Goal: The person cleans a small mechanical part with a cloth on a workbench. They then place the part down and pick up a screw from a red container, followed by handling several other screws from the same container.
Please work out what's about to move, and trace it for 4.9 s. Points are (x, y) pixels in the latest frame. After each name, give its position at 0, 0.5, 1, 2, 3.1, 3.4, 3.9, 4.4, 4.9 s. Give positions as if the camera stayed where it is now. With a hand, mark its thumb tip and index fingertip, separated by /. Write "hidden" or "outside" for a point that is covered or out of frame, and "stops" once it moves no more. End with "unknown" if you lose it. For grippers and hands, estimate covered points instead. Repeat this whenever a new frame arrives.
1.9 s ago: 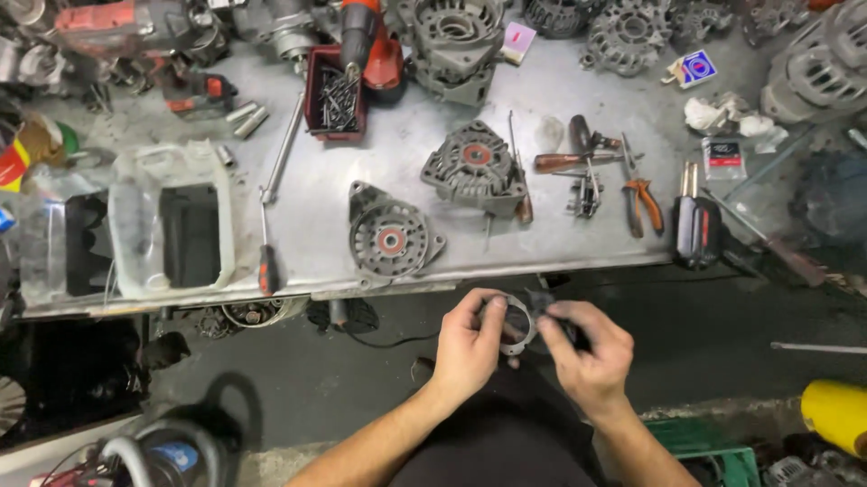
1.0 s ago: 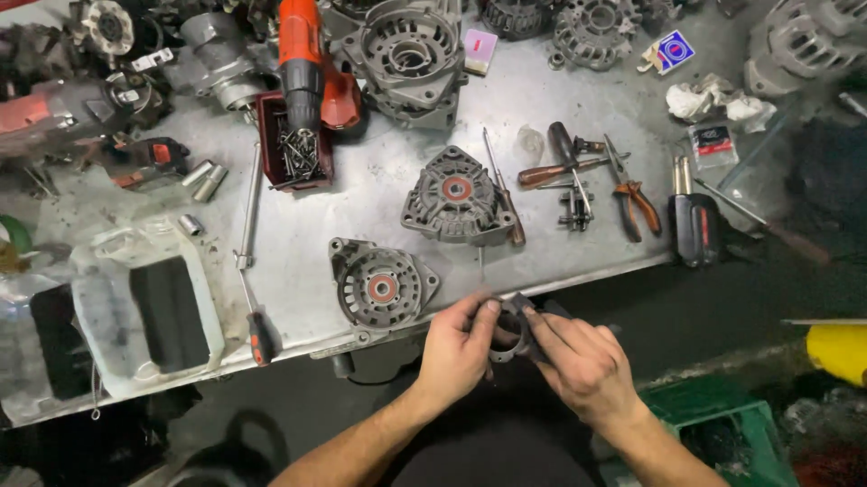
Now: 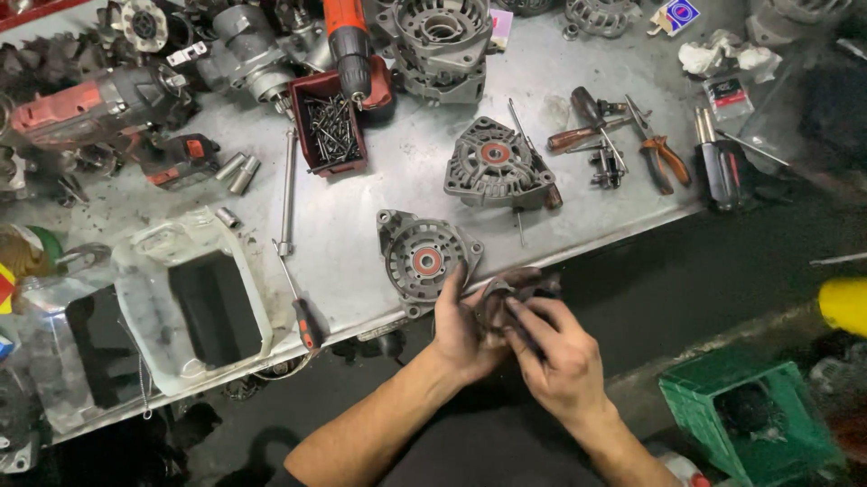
small metal retainer ring plate: (497, 306) (504, 305) (500, 313) (418, 275) (441, 261) stops
dark cloth rag: (523, 325) (516, 313) (510, 314) (607, 75) (588, 106) stops
left hand: (463, 261)/(539, 276) (471, 267)/(546, 293) (483, 270)/(538, 289) (403, 273)/(407, 259) (447, 281)/(432, 257) (428, 287)/(426, 268) (434, 282)/(441, 261) (438, 287)/(457, 265) (439, 288)/(454, 266)
right hand: (507, 331)/(511, 301) (497, 361)/(492, 310) (499, 342)/(518, 286) outside (566, 322)/(565, 316) (557, 332)/(555, 326) (549, 334)/(547, 329) (542, 333)/(541, 327) (539, 334)/(538, 328)

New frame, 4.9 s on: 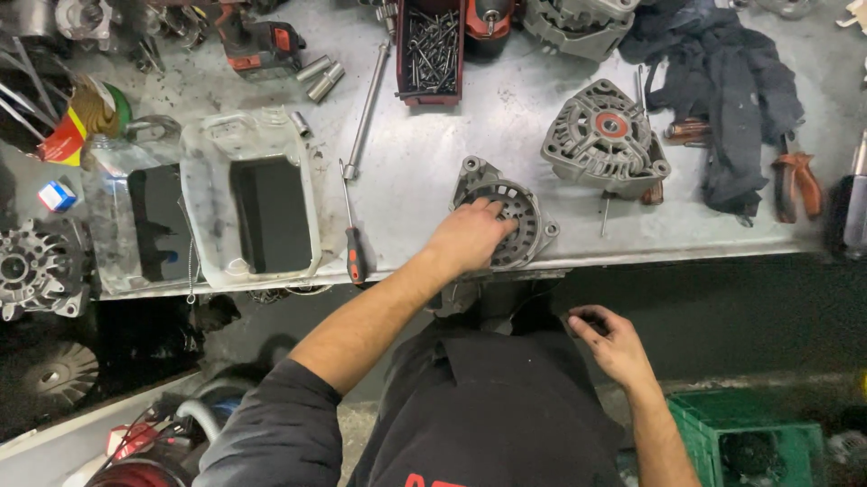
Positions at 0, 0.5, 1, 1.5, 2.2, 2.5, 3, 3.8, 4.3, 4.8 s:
left hand: (487, 244)/(509, 227) (495, 240)/(495, 235) (497, 241)/(510, 232) (493, 238)/(515, 223) (490, 236)/(512, 227) (494, 236)/(505, 232) (494, 235)/(511, 232) (491, 246)/(511, 236) (508, 243)/(516, 194) (412, 105)/(399, 95)
right hand: (573, 321)/(573, 315) (574, 322)/(573, 316) (574, 322)/(572, 316) (575, 322)/(574, 314) (579, 319)/(576, 314) (575, 318)/(572, 313) (575, 319)/(576, 315) (588, 300)/(583, 292) (616, 310)/(600, 295) (585, 294)/(576, 281)

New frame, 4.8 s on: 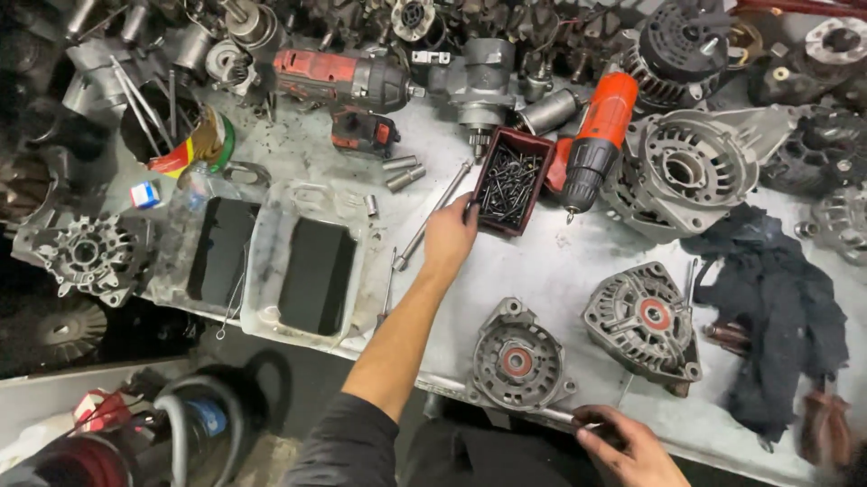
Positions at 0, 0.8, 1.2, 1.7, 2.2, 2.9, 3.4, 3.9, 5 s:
red screw container: (509, 183) (472, 247) stops
left hand: (479, 208)/(470, 194) (441, 281)/(415, 232) (478, 283)/(490, 221) (467, 273)/(468, 267) (466, 263)/(474, 225) (418, 301)/(429, 254) (451, 277)/(454, 257) (472, 269)/(471, 225) (474, 274)/(474, 259)
right hand: (583, 438)/(578, 418) (575, 442)/(575, 424) (575, 458)/(577, 437) (565, 457)/(569, 436) (568, 459)/(569, 440) (564, 459)/(566, 440) (564, 459)/(565, 440) (563, 458)/(567, 444) (569, 465)/(568, 449)

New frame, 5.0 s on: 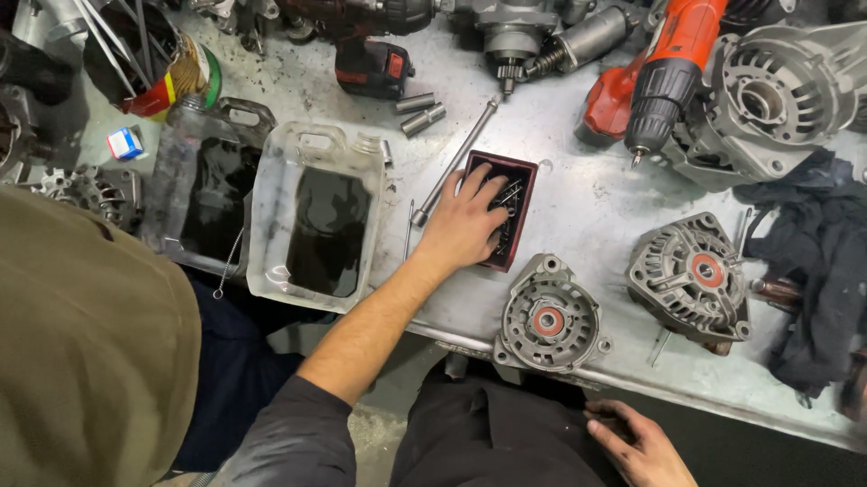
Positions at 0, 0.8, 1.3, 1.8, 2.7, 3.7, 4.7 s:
left hand: (493, 238)/(493, 221) (502, 228)/(498, 221) (506, 222)/(504, 222) (509, 241)/(503, 224) (626, 412)/(620, 409) outside outside
right hand: (593, 426)/(591, 409) (589, 419)/(587, 402) (586, 418)/(583, 400) (592, 413)/(593, 397) outside outside outside

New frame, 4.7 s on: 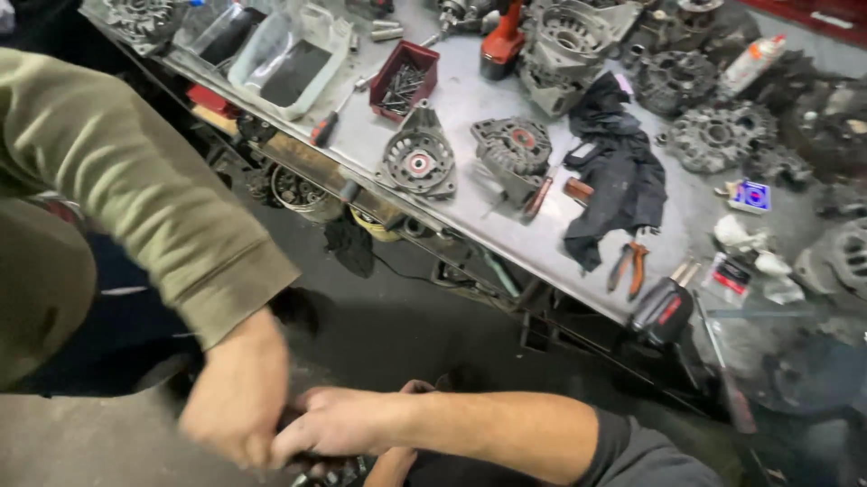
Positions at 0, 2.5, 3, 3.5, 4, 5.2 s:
left hand: (445, 436)/(445, 431) (402, 102)/(402, 104) (394, 105)/(398, 101) (388, 108)/(426, 66) (399, 91)/(414, 83) (398, 114)/(398, 115)

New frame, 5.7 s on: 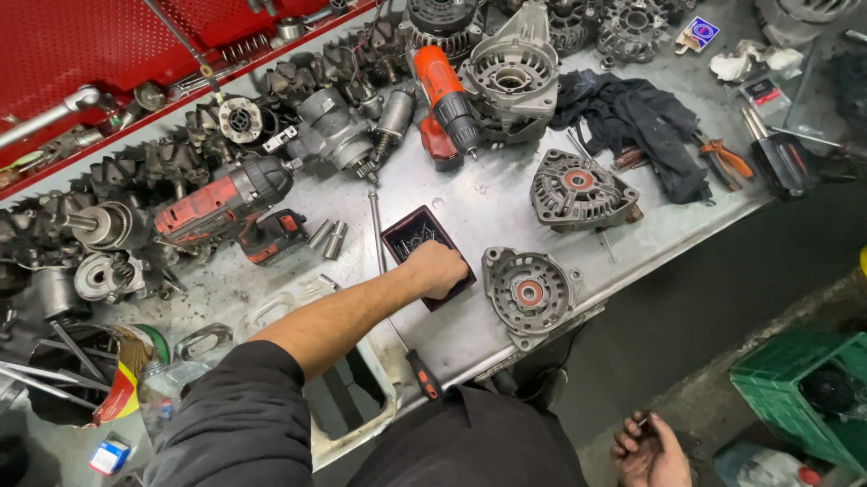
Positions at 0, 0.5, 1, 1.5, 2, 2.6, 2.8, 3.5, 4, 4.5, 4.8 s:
small metal screw: (642, 421) (643, 412) (569, 358) (564, 349) (554, 355) (534, 365) (526, 365) (524, 370) hidden hidden hidden
small metal screws: hidden hidden (529, 303) (550, 352) (542, 365) (530, 380) (523, 377) (519, 373) (506, 408) (487, 433) (480, 430)
left hand: (443, 281)/(444, 280) (447, 275)/(447, 275) (517, 305)/(526, 300) (539, 356)/(544, 346) (538, 366)/(545, 363) (527, 384)/(528, 365) (517, 372)/(524, 355) (514, 382)/(516, 348) (499, 419)/(490, 415) (480, 442)/(461, 443) (476, 442)/(461, 436)
right hand: (654, 415)/(638, 418) (653, 408)/(639, 412) (584, 367)/(575, 352) (564, 357)/(582, 340) (550, 369)/(562, 351) (538, 388)/(536, 362) (525, 387)/(530, 352) (525, 382)/(532, 347) (527, 385)/(516, 342) (457, 312)/(461, 291) (460, 293)/(452, 270)

